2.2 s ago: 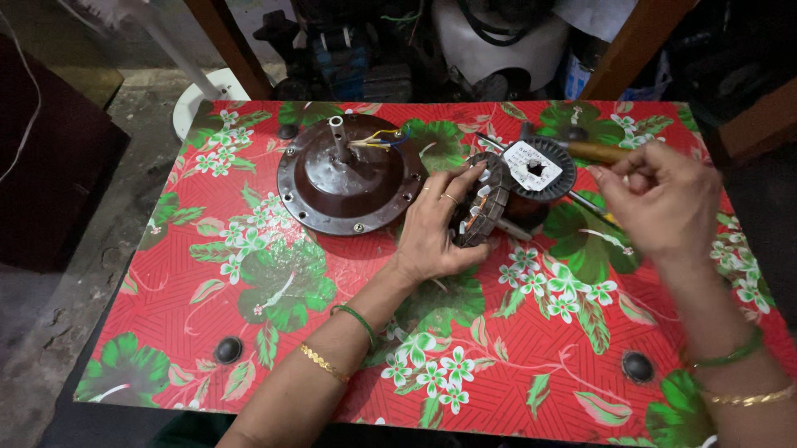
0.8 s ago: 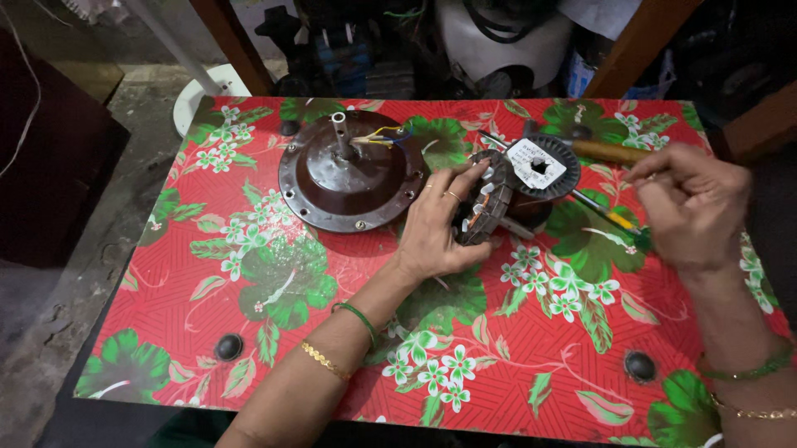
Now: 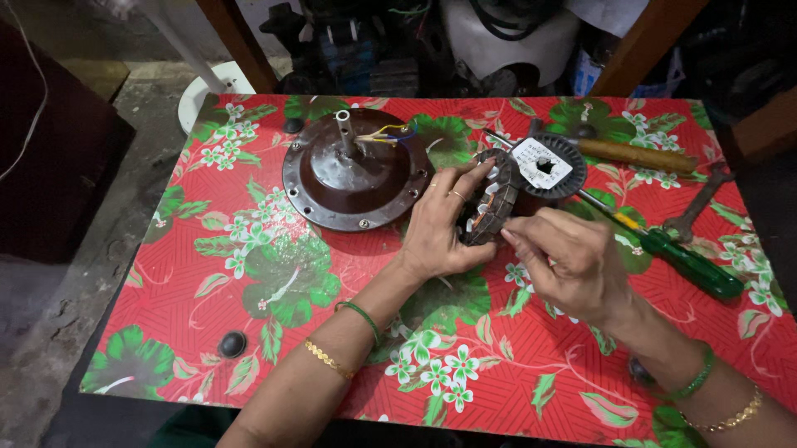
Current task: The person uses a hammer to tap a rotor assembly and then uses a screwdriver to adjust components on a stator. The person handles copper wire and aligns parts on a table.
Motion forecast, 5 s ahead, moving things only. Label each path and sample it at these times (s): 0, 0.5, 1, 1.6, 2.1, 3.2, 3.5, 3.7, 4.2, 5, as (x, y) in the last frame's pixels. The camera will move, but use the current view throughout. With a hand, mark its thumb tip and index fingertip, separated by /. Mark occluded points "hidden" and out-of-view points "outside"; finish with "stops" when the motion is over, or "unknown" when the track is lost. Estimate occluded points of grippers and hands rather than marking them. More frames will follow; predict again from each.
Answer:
thin copper wire strand: (502, 227) (559, 200) (564, 197) (530, 213) (502, 227) (513, 215) (510, 222) (508, 227) hidden hidden
right hand: (508, 237)/(507, 226) (605, 197)/(583, 197) (602, 198)/(598, 200) (543, 210)/(547, 182) (511, 235)/(512, 229) (521, 221)/(529, 191) (516, 233)/(521, 212) (515, 237)/(516, 227) (552, 207)/(530, 185) (564, 237)/(576, 174)

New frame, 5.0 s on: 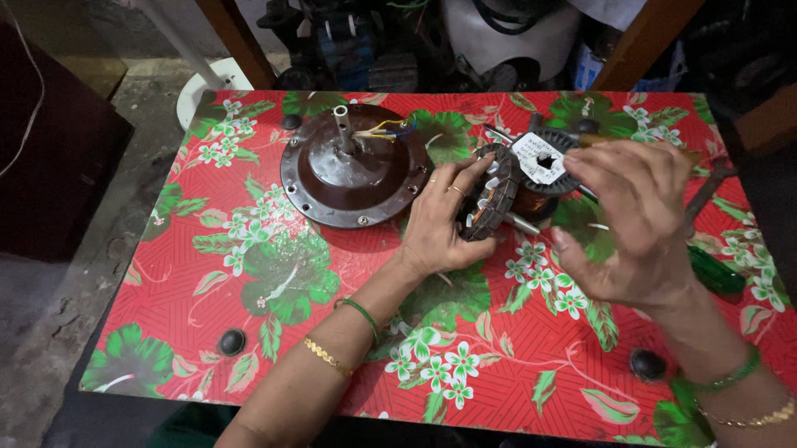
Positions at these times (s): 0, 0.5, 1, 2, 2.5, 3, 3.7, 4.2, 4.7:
thin copper wire strand: hidden hidden hidden (515, 220) (484, 223) hidden hidden (502, 222) (491, 205)
right hand: (566, 232)/(579, 168) (754, 137)/(751, 96) (536, 214)/(529, 176) (544, 207)/(526, 220) (517, 252)/(490, 227) (729, 135)/(702, 159) (537, 219)/(544, 189) (510, 224)/(512, 214) (515, 224)/(492, 200)

